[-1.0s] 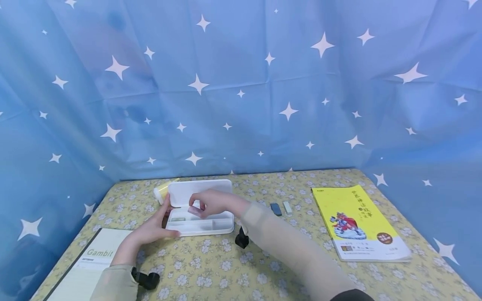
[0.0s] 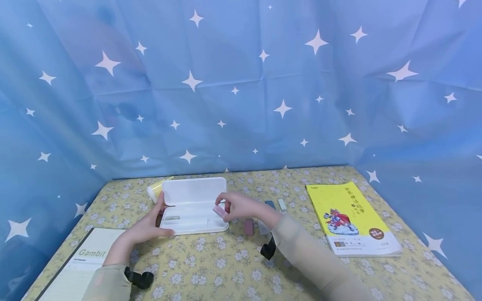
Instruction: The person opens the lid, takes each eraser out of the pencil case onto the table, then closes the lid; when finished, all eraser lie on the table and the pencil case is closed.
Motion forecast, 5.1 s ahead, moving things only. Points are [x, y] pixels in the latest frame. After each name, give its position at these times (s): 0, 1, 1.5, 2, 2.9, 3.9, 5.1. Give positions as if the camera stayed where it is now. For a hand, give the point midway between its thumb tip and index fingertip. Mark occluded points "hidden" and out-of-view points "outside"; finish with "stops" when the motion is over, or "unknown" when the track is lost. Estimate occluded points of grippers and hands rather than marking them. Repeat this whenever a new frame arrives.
pink-purple eraser: [221, 212] [259, 220] [273, 222] [277, 224] [277, 225] [277, 226] hidden
right hand: [224, 213] [264, 220] [277, 222] [281, 225] [283, 227] [283, 228] [219, 205]

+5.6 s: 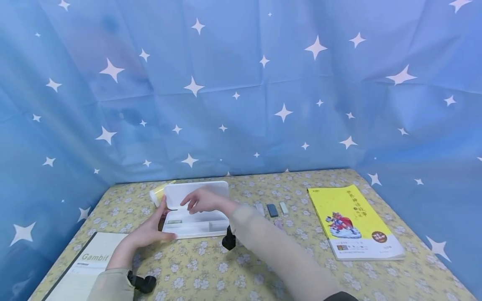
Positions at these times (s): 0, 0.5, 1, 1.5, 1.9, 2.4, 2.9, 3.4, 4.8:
gray-green eraser: [175, 222] [175, 222] [175, 222] [175, 222] [175, 221] [175, 221] [177, 220] [182, 216] [226, 216]
right hand: [191, 210] [186, 217] [181, 219] [182, 220] [183, 220] [183, 220] [185, 219] [190, 215] [232, 215]

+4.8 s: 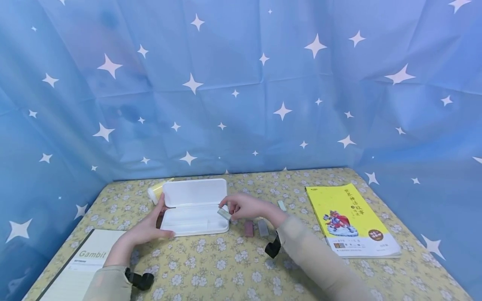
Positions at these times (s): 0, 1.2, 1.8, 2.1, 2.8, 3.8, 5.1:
gray-green eraser: [224, 214] [277, 220] [290, 219] [290, 222] stops
right hand: [230, 213] [284, 219] [296, 219] [297, 222] [296, 225] [295, 221] [237, 179]

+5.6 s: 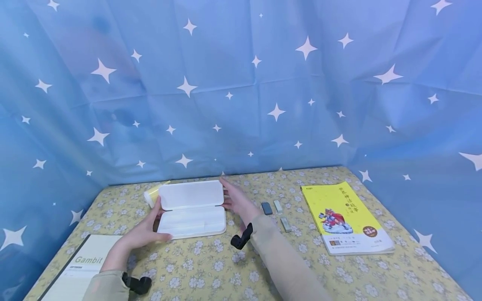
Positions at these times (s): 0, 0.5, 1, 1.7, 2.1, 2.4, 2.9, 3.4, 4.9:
left hand: [170, 215] [170, 215] [170, 215] [173, 220] [174, 221] [174, 219] [174, 220] [175, 221] [181, 220]
right hand: [226, 182] [224, 183] [224, 185] [224, 197] [223, 208] [222, 212] [222, 220] [221, 222] [227, 219]

